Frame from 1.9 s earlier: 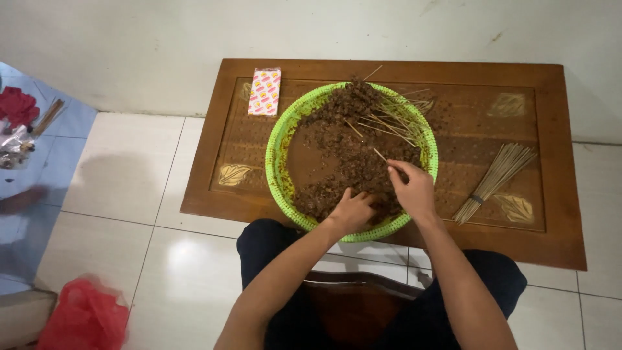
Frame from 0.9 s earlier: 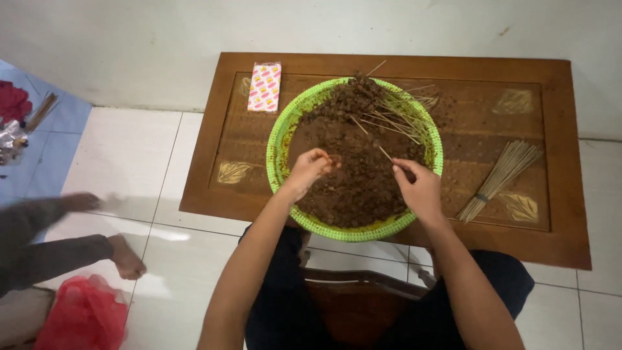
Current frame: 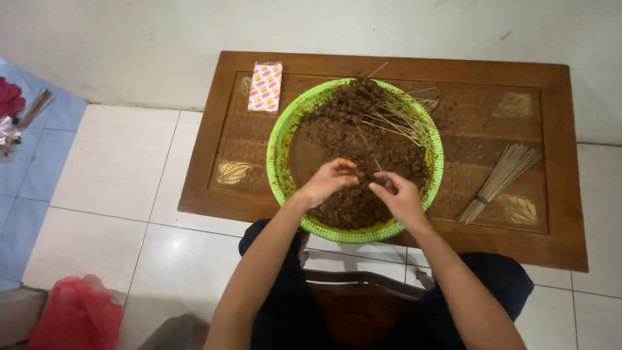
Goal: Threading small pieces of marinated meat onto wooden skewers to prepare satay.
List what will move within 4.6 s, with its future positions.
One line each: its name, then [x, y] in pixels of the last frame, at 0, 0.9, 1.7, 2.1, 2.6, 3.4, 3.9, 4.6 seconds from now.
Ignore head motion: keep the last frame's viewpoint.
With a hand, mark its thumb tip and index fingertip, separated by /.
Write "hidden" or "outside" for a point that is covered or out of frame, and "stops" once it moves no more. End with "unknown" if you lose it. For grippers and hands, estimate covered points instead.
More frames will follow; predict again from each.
wooden skewer with meat: [374, 158] [362, 171] [376, 164] [365, 164] [357, 168] stops
small piece of marinated meat: [357, 172] [354, 174] [339, 160] [332, 151] [324, 148] [322, 147] [326, 149] [338, 158]
left hand: [359, 182]/[355, 168] [365, 190]/[358, 168] [331, 159]/[335, 153] [328, 153]/[328, 146] [319, 144]/[321, 143] [319, 144]/[321, 146] [325, 147]/[324, 144] [338, 155]/[334, 153]
right hand: [371, 187]/[375, 177] [371, 191]/[375, 186] [388, 183]/[391, 171] [376, 180]/[377, 175] [376, 184]/[376, 180] stops

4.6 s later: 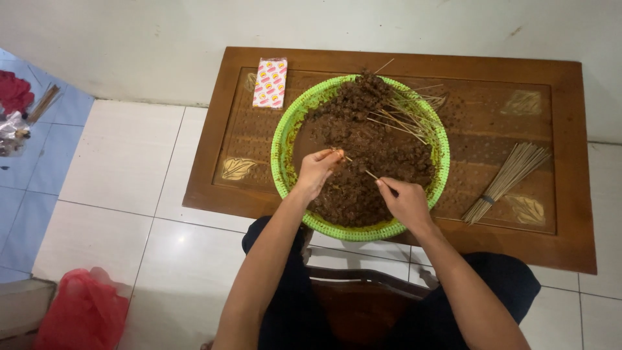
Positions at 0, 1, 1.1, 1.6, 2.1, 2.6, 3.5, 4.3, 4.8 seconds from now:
wooden skewer with meat: [362, 168] [379, 154] stops
left hand: [342, 153]/[338, 150] [326, 190]/[328, 179] [327, 190]/[326, 180] [331, 191]/[330, 187] [331, 186]/[322, 180] [312, 188]/[312, 180] [319, 211]/[311, 197] [330, 194]/[320, 191] [331, 179]/[330, 179]
right hand: [379, 185]/[378, 180] [395, 171]/[393, 170] stops

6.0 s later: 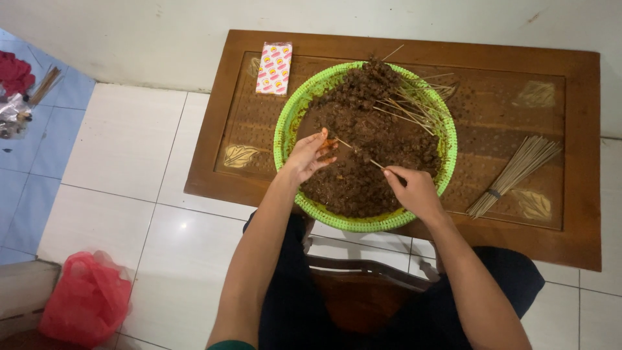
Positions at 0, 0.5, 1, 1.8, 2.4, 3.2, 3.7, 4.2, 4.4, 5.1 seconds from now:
wooden skewer with meat: [363, 156] [363, 155] [365, 158] [363, 159] [365, 157] [381, 145] stops
small piece of marinated meat: [330, 136] [331, 135] [334, 140] [347, 150] [350, 148] hidden hidden hidden hidden hidden
left hand: [326, 129]/[328, 137] [329, 128]/[329, 135] [335, 136]/[332, 136] [347, 148]/[339, 148] [348, 151]/[343, 147] [337, 189]/[336, 177] [344, 217]/[343, 179] [324, 182]/[328, 164] [332, 205]/[319, 189] [332, 183]/[322, 179]
right hand: [387, 174]/[385, 171] [386, 174]/[384, 171] [387, 174]/[386, 170] [385, 175]/[382, 170] [387, 174]/[384, 171] [399, 165]/[399, 163] stops

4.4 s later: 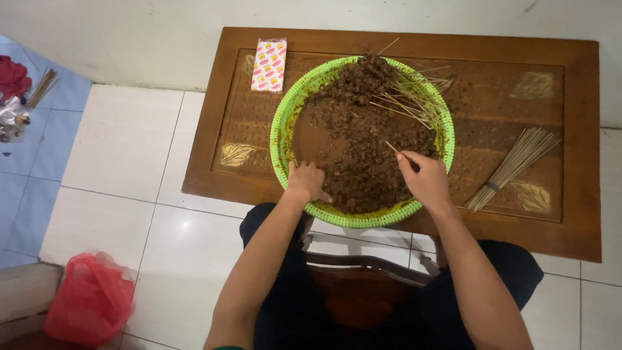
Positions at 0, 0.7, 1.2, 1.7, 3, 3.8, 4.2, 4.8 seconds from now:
wooden skewer with meat: [379, 137] [379, 137] [373, 142] [359, 152] [360, 153] [359, 156] [363, 150] [362, 151]
small piece of marinated meat: hidden [323, 173] [331, 144] [325, 134] [330, 137] [338, 144] [338, 138] [338, 138]
left hand: [330, 200]/[316, 185] [329, 179]/[319, 174] [329, 144]/[331, 144] [323, 131]/[322, 134] [330, 137]/[328, 137] [337, 142]/[332, 141] [333, 136]/[331, 132] [333, 134]/[332, 134]
right hand: [398, 157]/[396, 157] [398, 158]/[397, 157] [394, 162]/[394, 160] [385, 167]/[384, 164] [384, 169]/[384, 164] [381, 171]/[380, 166] [385, 167]/[385, 162] [386, 166]/[385, 161]

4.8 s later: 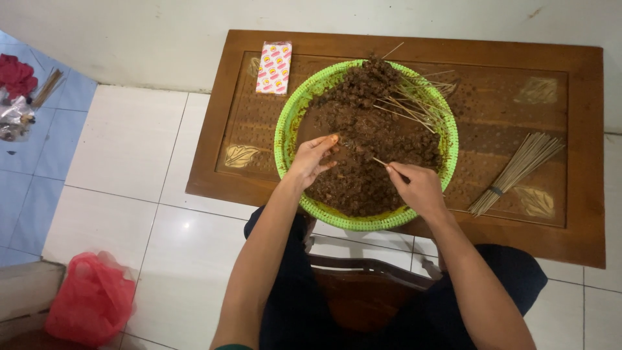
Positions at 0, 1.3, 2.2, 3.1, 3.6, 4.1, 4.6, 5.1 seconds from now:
wooden skewer with meat: [365, 154] [375, 146] [367, 155] [368, 154] [367, 153] [376, 145] [371, 150] [361, 155]
left hand: [337, 137]/[336, 137] [337, 148]/[339, 142] [338, 147]/[338, 139] [341, 144]/[337, 138] [336, 141]/[334, 142] [345, 154]/[349, 153] [351, 153]/[345, 141] [360, 158]/[356, 156]

